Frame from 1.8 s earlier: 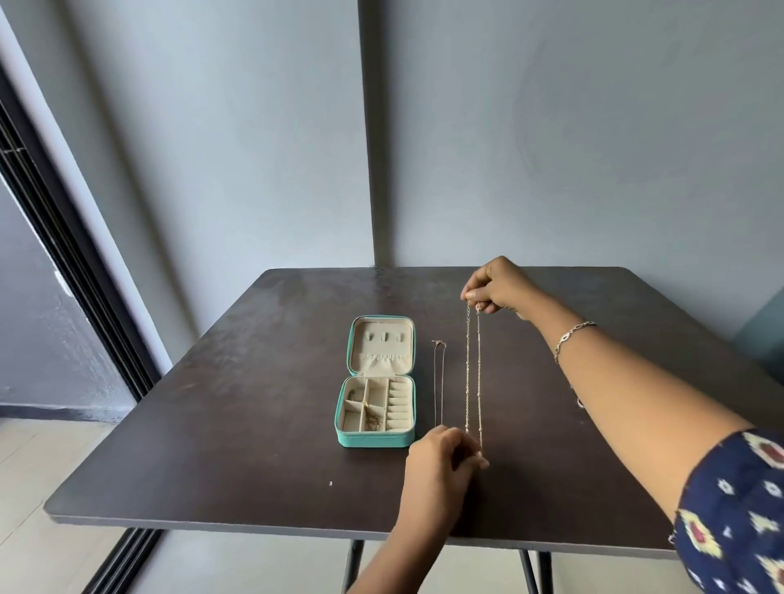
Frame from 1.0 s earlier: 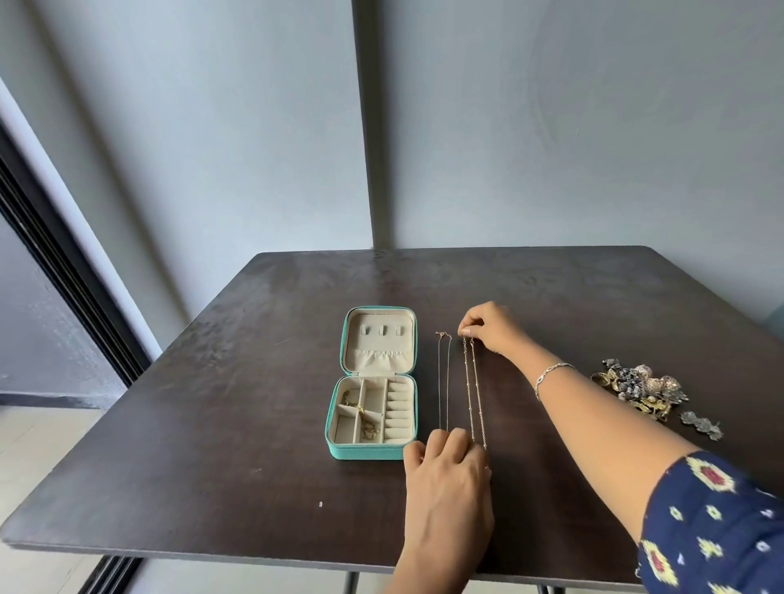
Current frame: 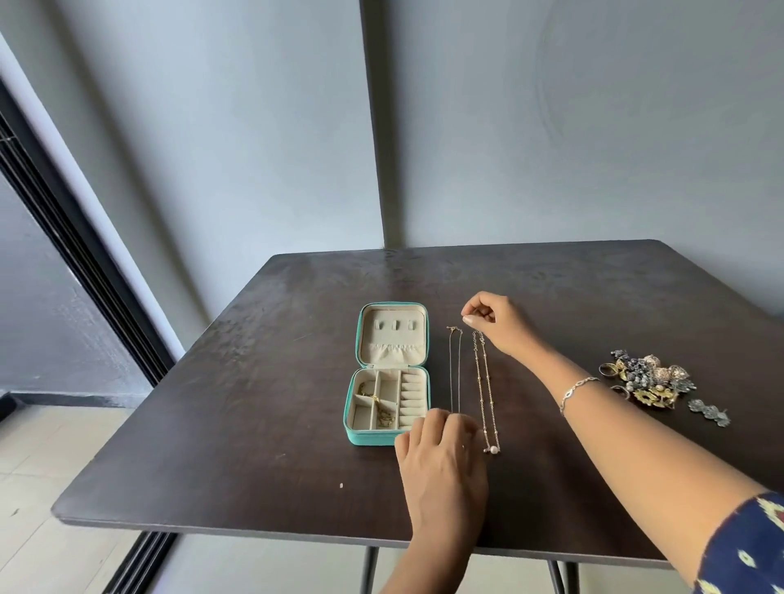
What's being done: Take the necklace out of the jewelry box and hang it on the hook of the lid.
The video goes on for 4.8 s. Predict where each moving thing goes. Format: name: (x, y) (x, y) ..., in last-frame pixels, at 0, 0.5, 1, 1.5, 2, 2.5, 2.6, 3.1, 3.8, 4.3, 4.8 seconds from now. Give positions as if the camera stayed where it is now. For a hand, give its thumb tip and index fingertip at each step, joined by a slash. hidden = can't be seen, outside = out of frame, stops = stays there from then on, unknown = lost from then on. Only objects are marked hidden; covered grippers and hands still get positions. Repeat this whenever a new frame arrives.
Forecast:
gold chain necklace: (385, 418) (385, 418) (382, 416) (368, 394) (369, 365) (390, 327) (401, 326) (444, 320) (505, 361) (531, 380) (518, 381)
left hand: (478, 435)/(476, 437) (345, 401)/(345, 403) (348, 403)/(348, 403) (340, 404)/(343, 401) (361, 325)/(375, 324) (376, 363)/(380, 369) (379, 373)/(383, 381) (408, 409)/(398, 411) (487, 451)/(465, 473) (529, 465)/(534, 471) (522, 465)/(520, 477)
right hand: (465, 319)/(465, 318) (388, 374)/(385, 372) (378, 398)/(377, 394) (376, 367)/(378, 368) (367, 310)/(367, 312) (402, 247)/(402, 249) (411, 233)/(411, 235) (471, 202)/(476, 200) (524, 263)/(523, 254) (531, 303)/(521, 302) (511, 325)/(505, 326)

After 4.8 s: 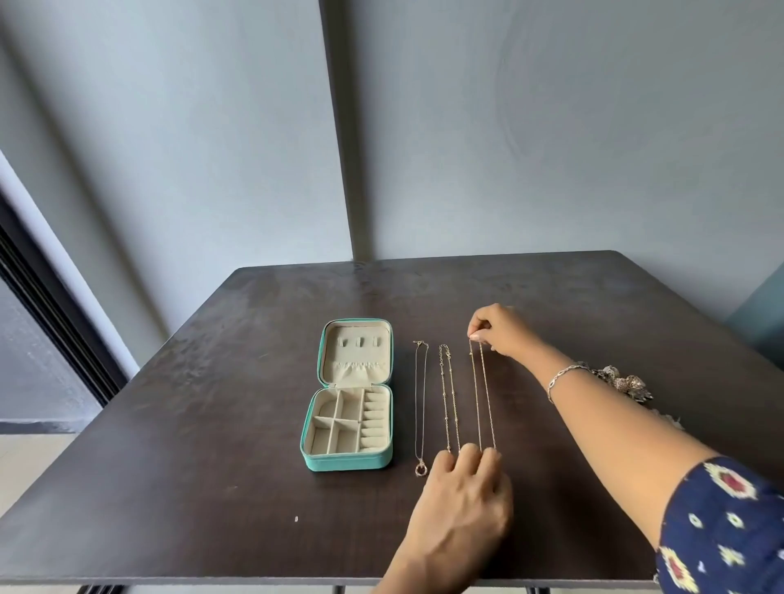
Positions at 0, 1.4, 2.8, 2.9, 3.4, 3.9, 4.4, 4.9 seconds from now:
gold chain necklace: (481, 397) (482, 467) stops
thin necklace with ring pendant: (420, 407) (420, 407) (420, 407) (420, 407) (416, 415) (413, 391) (416, 403) (412, 384)
left hand: (485, 486)/(483, 499) (389, 444)/(391, 446) (411, 488)/(412, 484) (411, 504)/(412, 482) (426, 486)/(416, 492) (417, 467)/(413, 473) (423, 473)/(415, 477) (419, 476)/(423, 461)
right hand: (477, 338)/(470, 339) (427, 396)/(429, 400) (427, 342)/(422, 345) (424, 344)/(420, 345) (421, 344)/(419, 347) (417, 295)/(419, 297) (400, 288)/(400, 284) (408, 253)/(405, 244)

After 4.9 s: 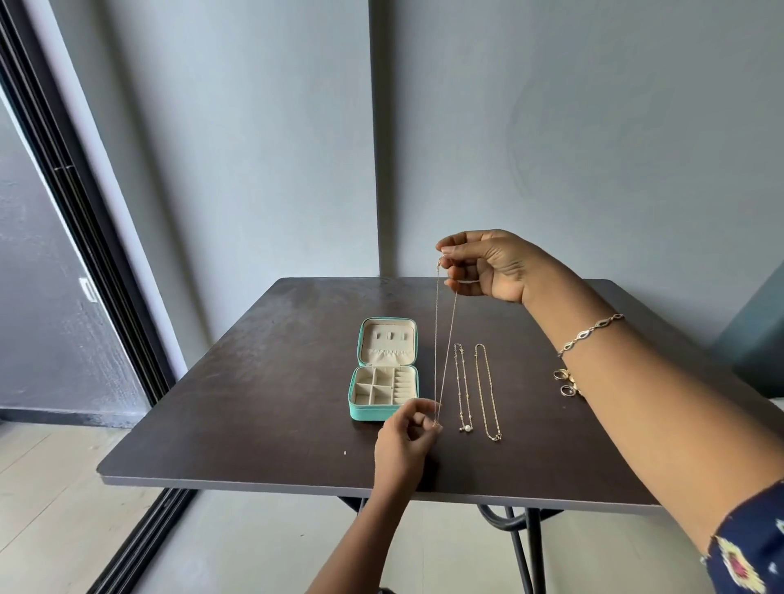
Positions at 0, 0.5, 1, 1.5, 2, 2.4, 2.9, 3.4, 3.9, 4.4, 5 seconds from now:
thin necklace with ring pendant: (443, 336) (457, 346) (456, 371) (442, 390) (437, 391) (441, 397) (435, 415) (419, 398) (412, 398) (422, 390) (414, 398)
left hand: (439, 425)/(443, 411) (444, 432)/(436, 425) (451, 392)/(449, 396) (434, 374)/(443, 368) (424, 377)/(435, 363) (431, 365)/(443, 364) (441, 364)/(455, 367) (424, 361)/(439, 366) (414, 358)/(430, 357) (400, 352)/(413, 356) (402, 357)/(415, 358)
right hand: (441, 255)/(440, 248) (472, 271)/(472, 256) (452, 314)/(444, 310) (426, 345)/(412, 346) (436, 353)/(410, 345) (434, 365)/(408, 356) (431, 389)/(404, 359) (431, 371)/(426, 369) (425, 406)/(415, 396) (428, 415)/(425, 415) (411, 418)/(418, 417)

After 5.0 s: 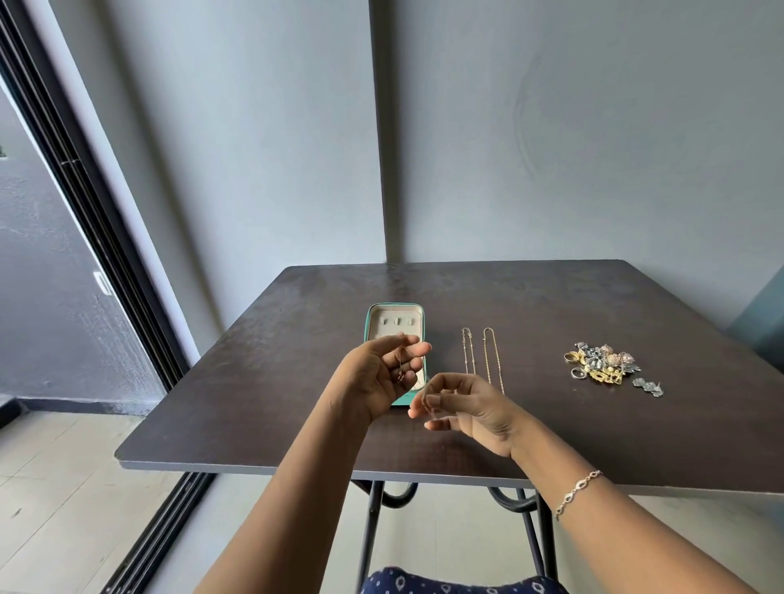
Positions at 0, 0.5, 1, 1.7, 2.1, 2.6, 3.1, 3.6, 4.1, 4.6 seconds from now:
thin necklace with ring pendant: (419, 381) (437, 366) (435, 358) (433, 362) (418, 363) (410, 334) (396, 316) (397, 318) (400, 314) (395, 320)
turquoise jewelry box: (394, 332) (394, 332) (394, 332) (394, 332) (394, 332) (394, 332) (369, 330) (371, 329) (380, 316) (383, 317)
left hand: (408, 341)/(421, 342) (401, 367)/(408, 365) (410, 377)/(420, 376) (415, 324)/(422, 339) (401, 324)/(402, 338) (358, 342)/(362, 339) (373, 338)/(369, 326) (380, 312)/(375, 323) (376, 307)/(377, 321) (386, 302)/(384, 311)
right hand: (418, 401)/(425, 400) (461, 353)/(451, 354) (428, 314)/(430, 324) (418, 324)/(418, 333) (410, 324)/(410, 337) (398, 297)/(397, 309) (394, 281)/(390, 286) stops

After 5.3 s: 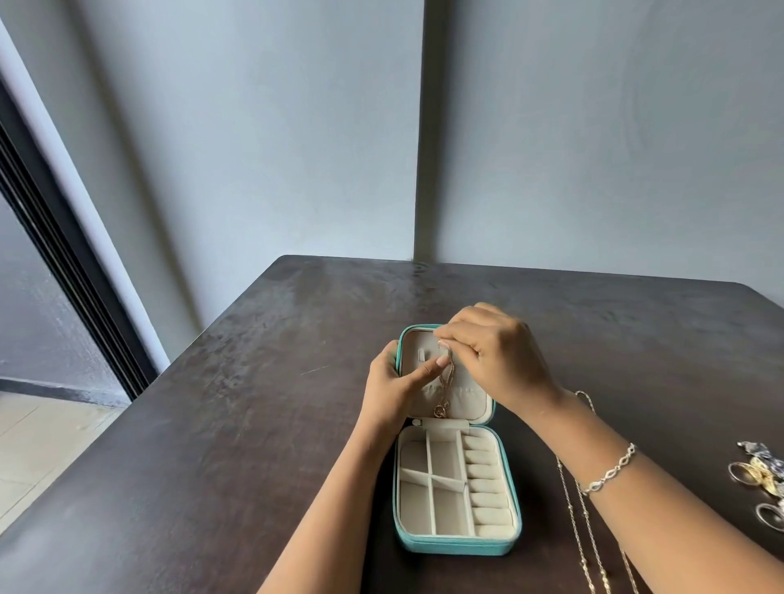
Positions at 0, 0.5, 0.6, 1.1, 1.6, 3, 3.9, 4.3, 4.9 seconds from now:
beaded gold necklace with pearl pendant: (579, 521) (579, 521) (579, 521) (579, 521) (579, 521) (579, 521) (570, 493) (620, 496) outside
turquoise jewelry box: (451, 436) (451, 438) (451, 438) (451, 438) (451, 439) (475, 491) stops
left hand: (451, 360)/(430, 353) (447, 357)/(431, 354) (446, 356)/(431, 353) (442, 356)/(432, 354) (438, 361)/(431, 350) (535, 378)/(549, 383) (527, 407)/(543, 417) (535, 395)/(549, 407) (612, 396)/(621, 409)
right hand: (447, 332)/(442, 340) (451, 331)/(454, 347) (450, 329)/(453, 346) (454, 342)/(460, 327) (452, 354)/(449, 329) (579, 399)/(579, 401) (553, 379)/(549, 389) (573, 339)/(582, 352) (644, 232)/(688, 243)

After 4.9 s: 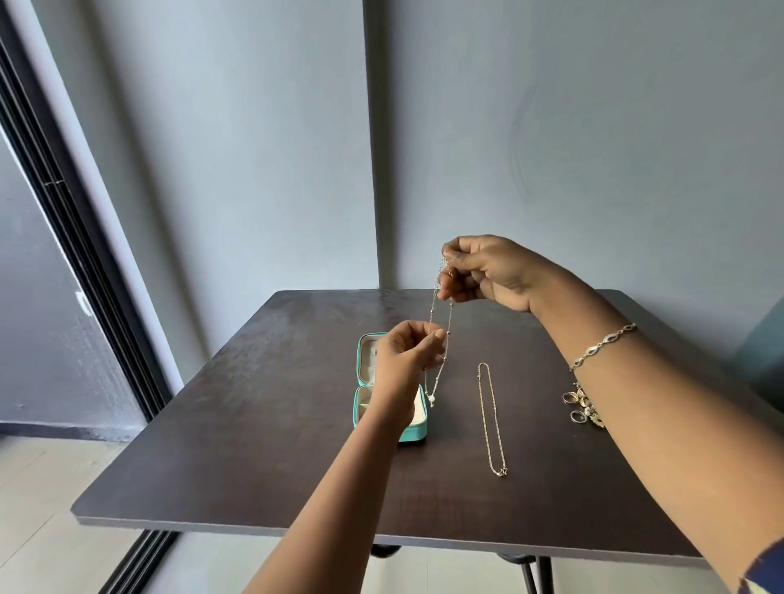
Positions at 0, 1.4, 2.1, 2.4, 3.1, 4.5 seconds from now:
beaded gold necklace with pearl pendant: (439, 326) (436, 347) (438, 421) (430, 414) (420, 381) (397, 356)
left hand: (443, 334)/(441, 336) (410, 339)/(438, 329) (463, 366)/(479, 374) (440, 370)/(444, 376) (408, 338)/(416, 337) (354, 340)/(350, 348)
right hand: (443, 258)/(449, 261) (443, 296)/(430, 288) (435, 408)/(429, 357) (448, 416)/(436, 394) (444, 412)/(424, 399) (384, 336)/(385, 341)

